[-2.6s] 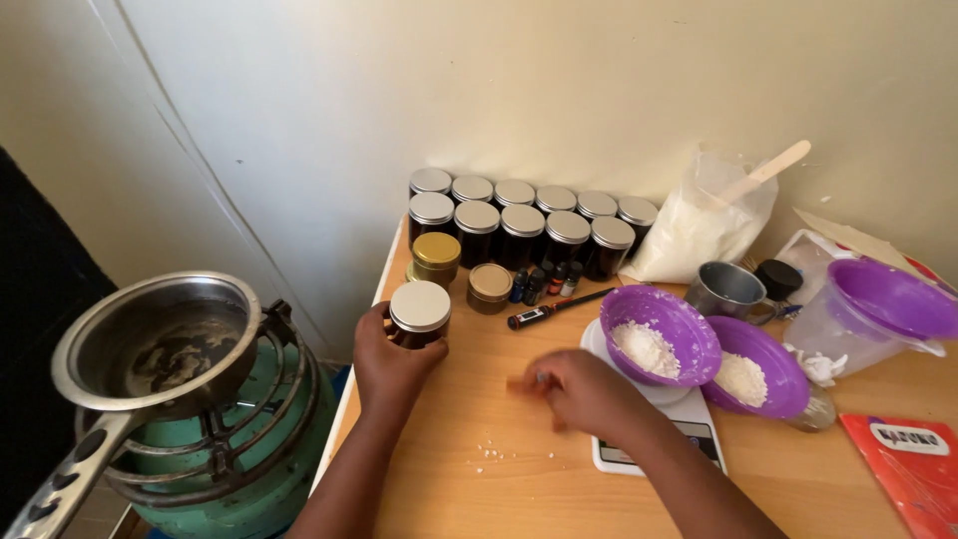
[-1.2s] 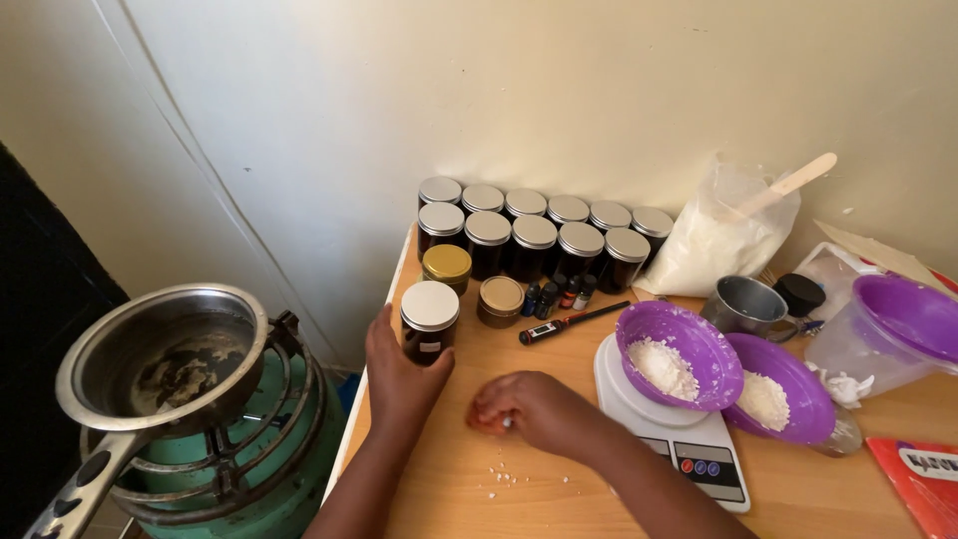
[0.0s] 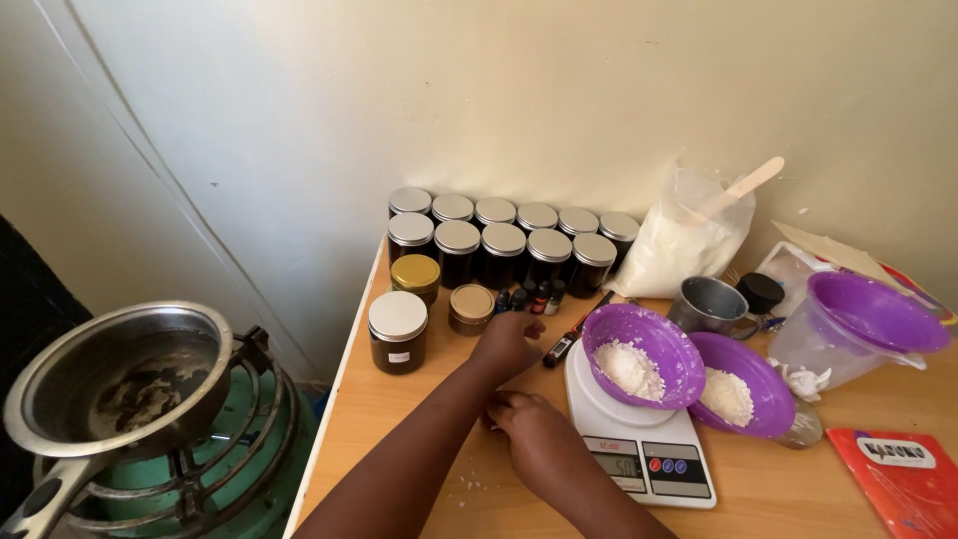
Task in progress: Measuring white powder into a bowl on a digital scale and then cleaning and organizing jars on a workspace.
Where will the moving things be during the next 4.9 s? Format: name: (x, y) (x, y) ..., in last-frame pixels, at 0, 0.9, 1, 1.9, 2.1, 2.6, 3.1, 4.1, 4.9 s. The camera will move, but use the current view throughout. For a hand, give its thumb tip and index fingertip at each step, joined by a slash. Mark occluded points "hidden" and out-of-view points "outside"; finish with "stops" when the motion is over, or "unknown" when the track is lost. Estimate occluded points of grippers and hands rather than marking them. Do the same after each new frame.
reddish-brown cloth: (493, 415) (492, 415) (491, 413) (489, 412) (494, 406) (467, 385) (439, 364) (450, 413) (524, 433)
small wooden matchstick: hidden hidden hidden hidden hidden (402, 363) (384, 365) (355, 368) hidden
left hand: (534, 351)/(542, 331) (502, 339)/(501, 320) (497, 338)/(498, 318) (499, 330)/(503, 328) (505, 323)/(511, 309) (409, 367)/(405, 345) (356, 369)/(344, 344) (365, 365)/(361, 351) (362, 358)/(363, 342)
right hand: (511, 431)/(487, 422) (515, 428)/(486, 416) (515, 427)/(484, 416) (518, 435)/(486, 424) (520, 426)/(489, 408) (521, 356)/(510, 342) (469, 378)/(432, 367) (476, 428)/(447, 428) (552, 437)/(514, 420)

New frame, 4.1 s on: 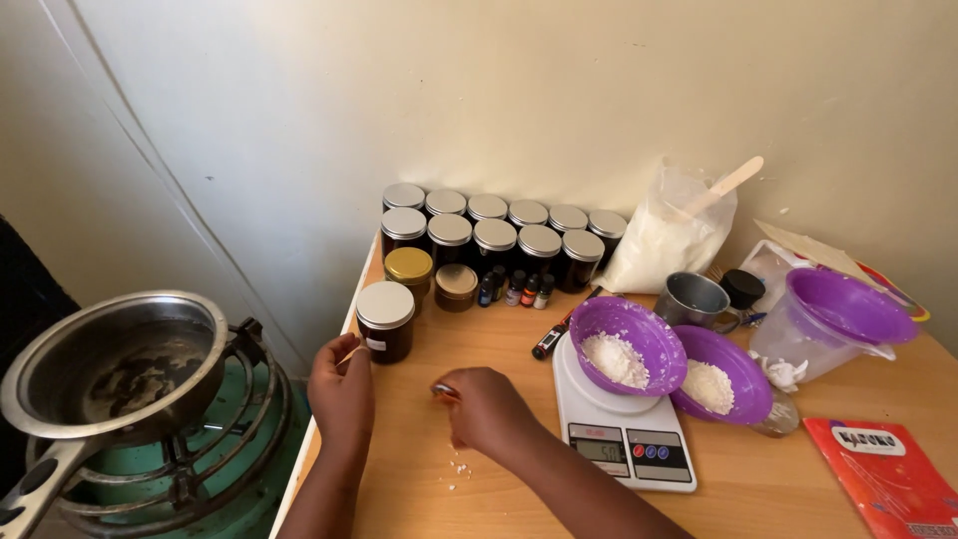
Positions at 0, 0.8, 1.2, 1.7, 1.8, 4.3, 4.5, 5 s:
reddish-brown cloth: (443, 394) (511, 411) (673, 384) (741, 455) (748, 453) (745, 465) stops
crumpled white tissue: (781, 371) (781, 371) (781, 371) (781, 371) (781, 371) (643, 327) (536, 340) (501, 377)
left hand: (360, 350)/(356, 337) (358, 341)/(359, 327) (375, 352)/(372, 329) (379, 352)/(381, 333) (376, 353)/(380, 336) unknown
right hand: (468, 412)/(440, 412) (541, 419)/(504, 402) (691, 390)/(673, 367) (757, 459)/(737, 442) (754, 458)/(738, 452) (657, 357)/(664, 345) (556, 363)/(556, 353) (508, 397)/(515, 381)

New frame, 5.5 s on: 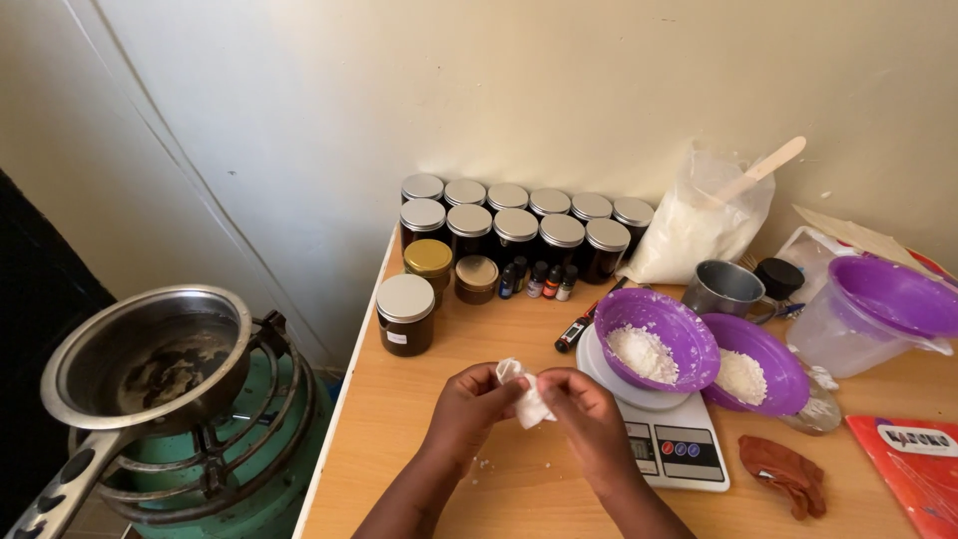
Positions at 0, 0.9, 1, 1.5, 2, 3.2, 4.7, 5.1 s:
dark labelled jar with silver lid: (406, 313) (406, 313) (410, 309) (398, 315) (314, 311) (366, 311) (351, 313) (371, 312)
crumpled white tissue: (524, 394) (543, 385) (542, 354) (501, 316) (401, 329) (475, 363) (417, 339) (479, 359)
left hand: (524, 381)/(526, 378) (438, 333)/(363, 302) (448, 339)/(365, 300) (429, 341)/(379, 313) (364, 308)/(287, 313) (402, 323)/(343, 310) (392, 326)/(324, 316) (409, 332)/(350, 315)
right hand: (545, 385)/(534, 381) (555, 380)/(552, 358) (546, 357)/(550, 333) (504, 327)/(502, 322) (400, 340)/(398, 342) (471, 393)/(449, 366) (396, 373)/(387, 357) (504, 370)/(477, 380)

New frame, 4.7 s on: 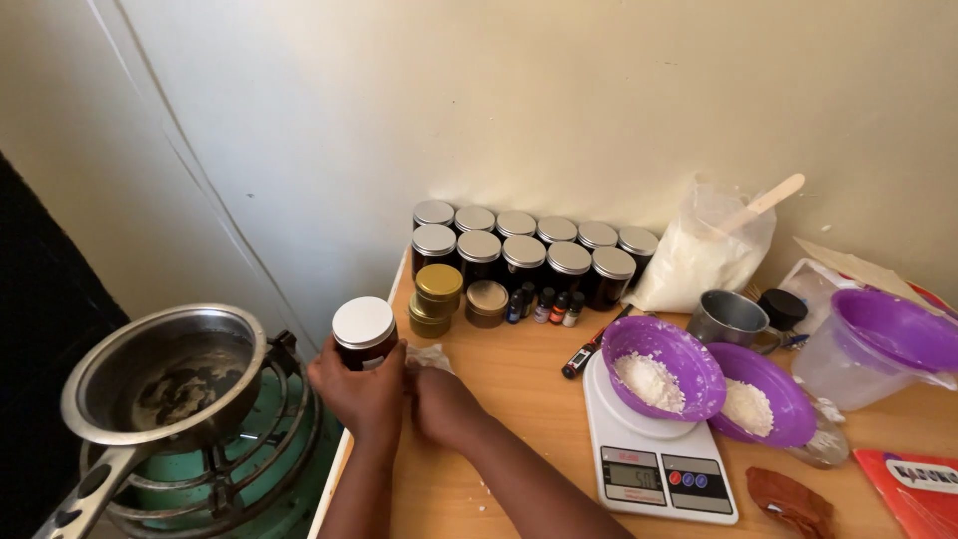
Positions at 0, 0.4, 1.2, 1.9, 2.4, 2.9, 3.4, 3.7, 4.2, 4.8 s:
dark labelled jar with silver lid: (365, 332) (385, 332) (414, 341) (404, 339) (413, 344) stops
crumpled white tissue: (428, 359) (488, 380) (516, 420) (512, 348) (516, 391) (402, 440) (535, 434) (508, 436) (475, 498) (557, 492)
small wooden matchstick: hidden hidden hidden hidden hidden hidden hidden (385, 345) (406, 394) (410, 398)
left hand: (404, 346)/(338, 335) (420, 353)/(363, 334) (445, 369)/(371, 323) (396, 349)/(369, 327) (345, 354)/(331, 338) (351, 358)/(340, 340) (331, 359)/(297, 339) (399, 344)/(396, 331) (423, 378)/(434, 373) (428, 380)/(439, 373)
right hand: (407, 392)/(397, 377) (511, 392)/(484, 401) (542, 448)/(501, 423) (531, 373)/(496, 346) (529, 413)/(498, 395) (429, 457)/(392, 464) (561, 443)/(524, 444) (529, 468)/(495, 439) (514, 496)/(476, 523) (577, 523)/(545, 496)

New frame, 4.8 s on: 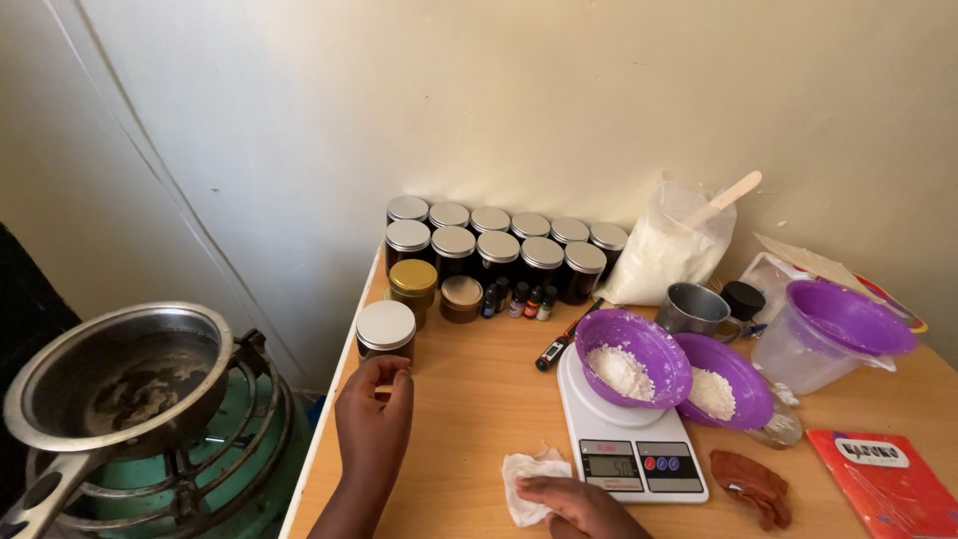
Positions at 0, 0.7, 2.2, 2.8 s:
crumpled white tissue: (531, 484) (513, 498) (509, 459) (513, 418)
left hand: (401, 375)/(413, 369) (400, 377)/(414, 370) (506, 440)/(496, 429) (435, 393)/(444, 378)
right hand: (551, 513)/(520, 488) outside/(499, 526) (505, 438)/(503, 429) (526, 426)/(517, 410)

